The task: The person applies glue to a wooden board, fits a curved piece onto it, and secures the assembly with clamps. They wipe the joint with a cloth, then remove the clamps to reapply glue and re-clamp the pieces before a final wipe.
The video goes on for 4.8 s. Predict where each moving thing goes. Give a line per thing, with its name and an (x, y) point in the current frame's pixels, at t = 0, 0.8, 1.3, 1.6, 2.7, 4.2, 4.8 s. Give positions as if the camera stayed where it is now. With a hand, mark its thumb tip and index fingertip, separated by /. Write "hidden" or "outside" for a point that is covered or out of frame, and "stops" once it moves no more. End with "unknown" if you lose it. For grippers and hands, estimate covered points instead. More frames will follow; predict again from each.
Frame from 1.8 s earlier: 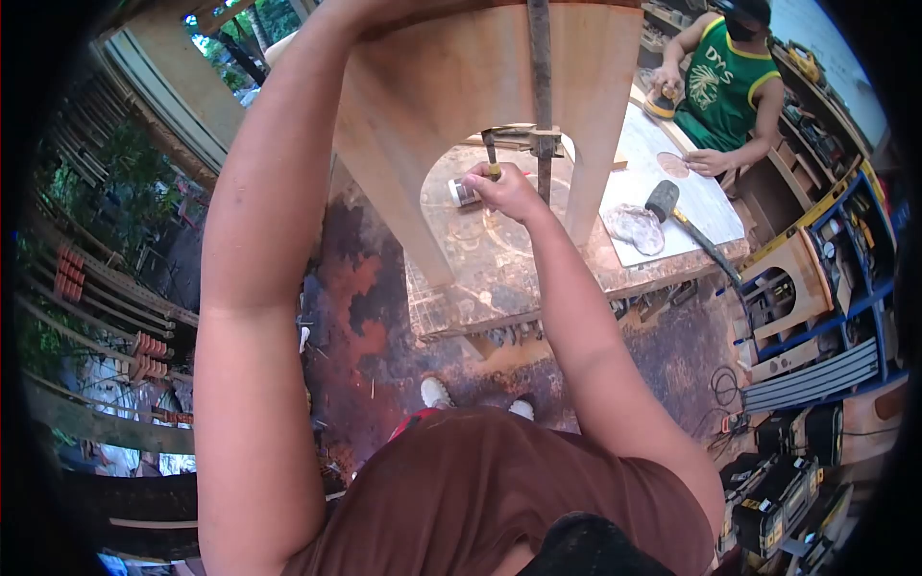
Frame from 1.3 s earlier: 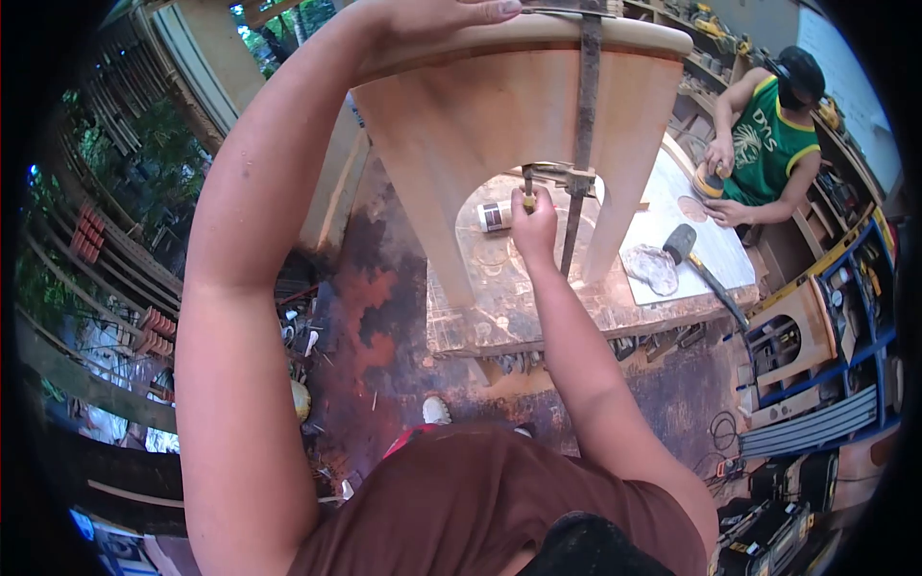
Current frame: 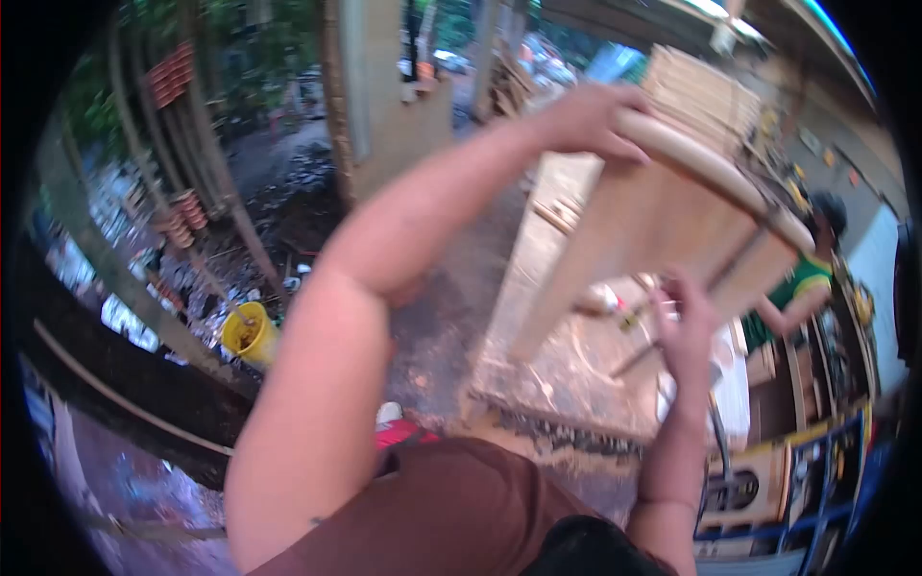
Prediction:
arched wooden board with rounded top rail: (670, 223) (620, 252) (575, 214) (636, 289) (626, 228) (610, 222) (660, 258)
yellow-handled bar clamp: (699, 292) (624, 251) (577, 228) (591, 238) (632, 269) (648, 268) (696, 330)
long blue-handled bar clamp: hidden hidden hidden hidden (406, 47) (457, 176) (523, 185)
left hand: (641, 158)/(645, 112) (269, 19)/(263, 17) (281, 10)/(276, 15) (259, 8)/(252, 10) (386, 104)/(384, 122) (430, 272)/(416, 270) (523, 292)/(497, 271)
right hand: (652, 293)/(668, 268) (713, 166)/(722, 154) (677, 100)/(666, 129) (728, 193)/(739, 173) (699, 155)/(701, 148) (637, 185)/(669, 122) (769, 325)/(769, 315)

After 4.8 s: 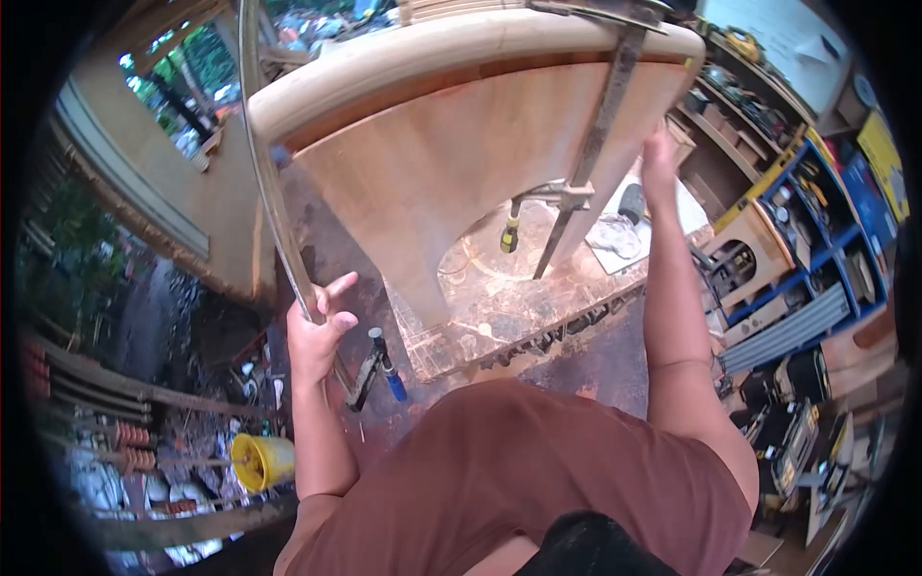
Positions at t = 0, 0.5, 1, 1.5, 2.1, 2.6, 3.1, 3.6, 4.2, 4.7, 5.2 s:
arched wooden board with rounded top rail: (483, 144) (419, 149) (338, 246) (397, 334) (410, 343) (415, 338) (435, 313) (443, 298) (410, 306) stops
yellow-handled bar clamp: (578, 187) (540, 181) (411, 215) (442, 282) (468, 297) (452, 293) (460, 270) (469, 253) (458, 261) stops
long blue-handled bar clamp: (274, 216) (315, 303) (301, 422) (371, 477) (346, 402) (326, 470) (335, 457) (311, 443) (286, 413) (373, 425) (506, 434)
left hand: (354, 313)/(322, 309) (351, 292)/(323, 287) (296, 379)/(286, 317) (378, 427)/(373, 390) (405, 450)/(390, 450) (386, 489)/(374, 500) (380, 479)/(368, 489) (354, 461)/(339, 471) (323, 419)/(310, 429) (439, 447)/(430, 428) (428, 433)/(456, 420)
right hand: (660, 132)/(652, 117) (616, 118)/(582, 111) (417, 67)/(432, 74) (406, 223)/(437, 219) (426, 245)/(443, 238) (419, 248)/(440, 239) (422, 232)/(443, 232) (436, 221)/(460, 213) (410, 401)/(403, 382) (525, 407)/(531, 396) (659, 382)/(668, 367)

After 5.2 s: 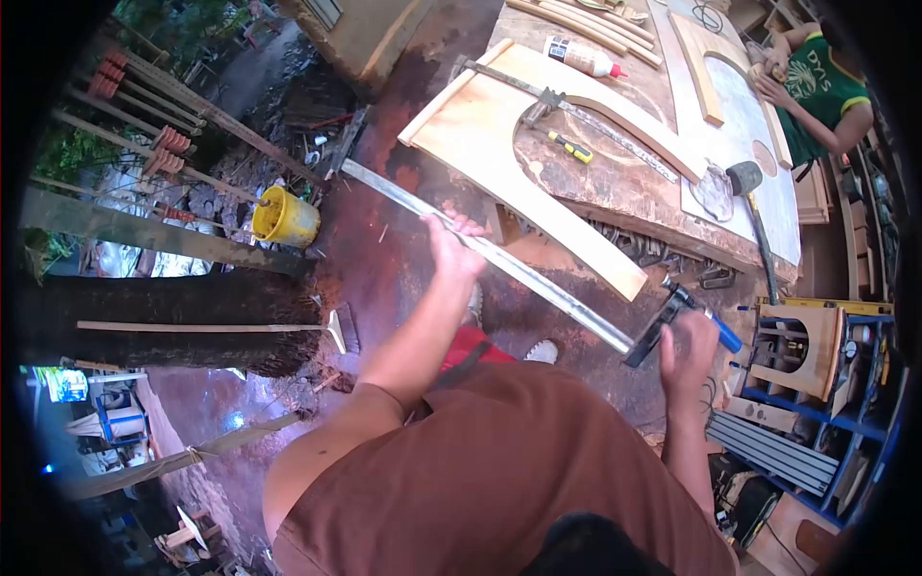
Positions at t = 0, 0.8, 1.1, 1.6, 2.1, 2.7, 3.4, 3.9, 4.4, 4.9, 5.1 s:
long blue-handled bar clamp: (483, 248) (474, 237) (482, 235) (507, 258) (500, 253) (479, 233) (495, 249) (511, 278) (502, 280) (488, 287) (488, 289)
left hand: (419, 211)/(450, 213) (412, 176)/(440, 184) (431, 184)/(444, 189) (371, 135)/(381, 145) (381, 133)/(383, 142) (386, 140)/(385, 141) (462, 221)/(487, 218) (486, 259)/(505, 255) (469, 250)/(491, 243) (456, 261)/(479, 251) (456, 261)/(479, 250)
right hand: (661, 323)/(680, 313) (629, 331)/(614, 340) (649, 332)/(637, 337) (650, 330)/(638, 336) (640, 325)/(625, 334) (635, 328)/(625, 339) (627, 329)/(621, 334) (632, 349)/(627, 350) (657, 344)/(648, 344) (642, 366)/(641, 359) (636, 364)/(644, 354)

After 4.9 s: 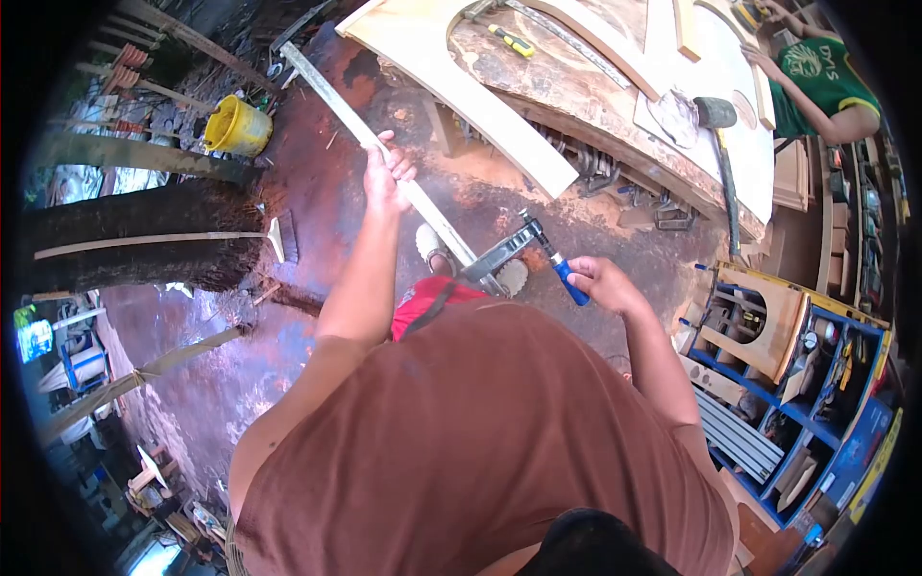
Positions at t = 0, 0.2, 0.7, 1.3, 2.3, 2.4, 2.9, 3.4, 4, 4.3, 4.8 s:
long blue-handled bar clamp: (392, 166) (391, 167) (390, 158) (413, 157) (428, 156) (429, 157) (432, 153) (429, 149) (466, 73) (502, 59) (491, 36)
left hand: (364, 140)/(390, 130) (362, 138)/(388, 129) (362, 134)/(389, 123) (386, 134)/(411, 123) (397, 128)/(420, 119) (398, 129)/(420, 120) (401, 125)/(426, 116) (402, 121)/(425, 115) (450, 51)/(465, 59) (492, 31)/(494, 41) (500, 31)/(505, 44)
right hand: (566, 279)/(567, 271) (560, 275)/(570, 265) (560, 291)/(574, 268) (584, 284)/(599, 263) (599, 242)/(606, 227) (600, 243)/(607, 228) (605, 234)/(600, 235) (599, 237)/(599, 232) (595, 245)/(603, 217) (603, 183)/(589, 181) (619, 176)/(603, 183)

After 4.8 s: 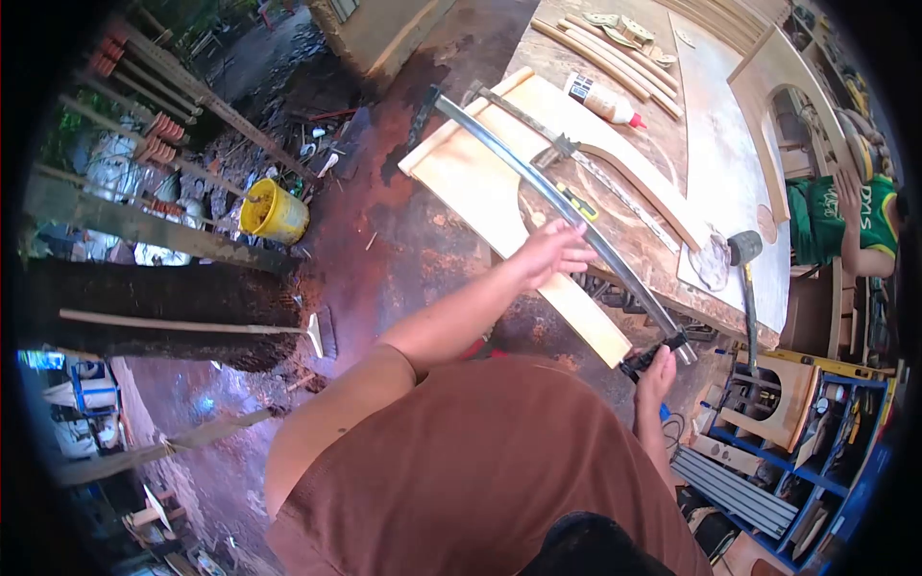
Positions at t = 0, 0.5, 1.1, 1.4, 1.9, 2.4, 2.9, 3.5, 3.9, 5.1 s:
long blue-handled bar clamp: (565, 209) (551, 196) (572, 225) (570, 225) (565, 221) (571, 232) (577, 237) stops
left hand: (581, 221)/(581, 227) (414, 127)/(404, 127) (426, 137)/(413, 142) (424, 135)/(415, 139) (426, 135)/(414, 138) (421, 133)/(409, 139) (421, 133)/(412, 143) (419, 133)/(407, 142) (419, 133)/(408, 143) (395, 149)/(405, 153)
right hand: (664, 344)/(651, 347) (665, 334)/(652, 342) (663, 334)/(646, 346) (658, 337)/(644, 345) (638, 355)/(644, 347) (631, 373)/(647, 340) (637, 403)/(641, 392) (650, 405)/(654, 394) stops

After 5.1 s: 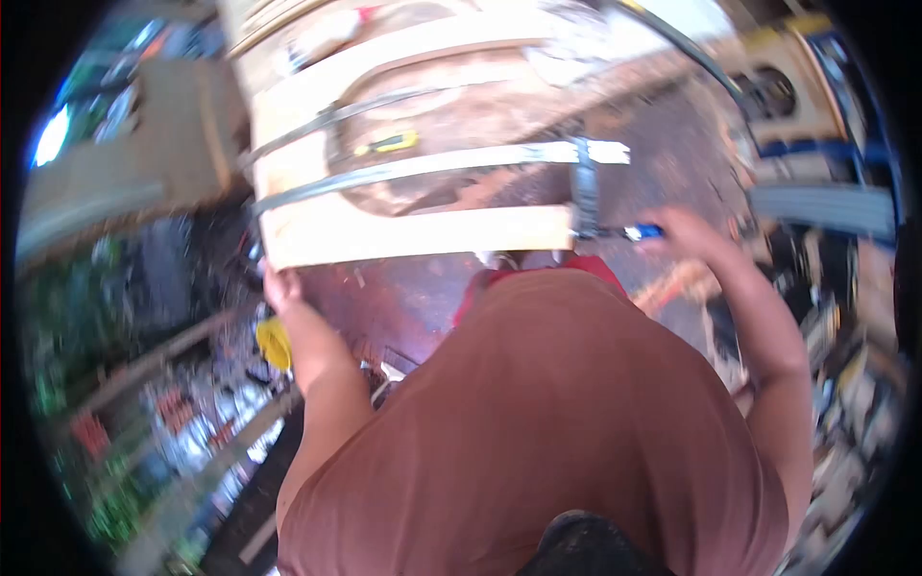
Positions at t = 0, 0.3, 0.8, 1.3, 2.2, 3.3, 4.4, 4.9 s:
long blue-handled bar clamp: (429, 163) (399, 170) (406, 166) (429, 162) (433, 162) (396, 170) (417, 142) (476, 121)
left hand: (264, 257)/(275, 247) (263, 254)/(270, 247) (264, 253)/(270, 247) (263, 254)/(273, 247) (263, 254)/(270, 248) (262, 258)/(269, 249) (270, 273)/(286, 259) (359, 291)/(363, 293)
right hand: (642, 250)/(646, 228) (640, 249)/(646, 233) (635, 247)/(644, 227) (642, 244)/(648, 228) (647, 247)/(652, 231) (638, 239)/(634, 213) (635, 248)/(625, 210) (631, 243)/(645, 213)

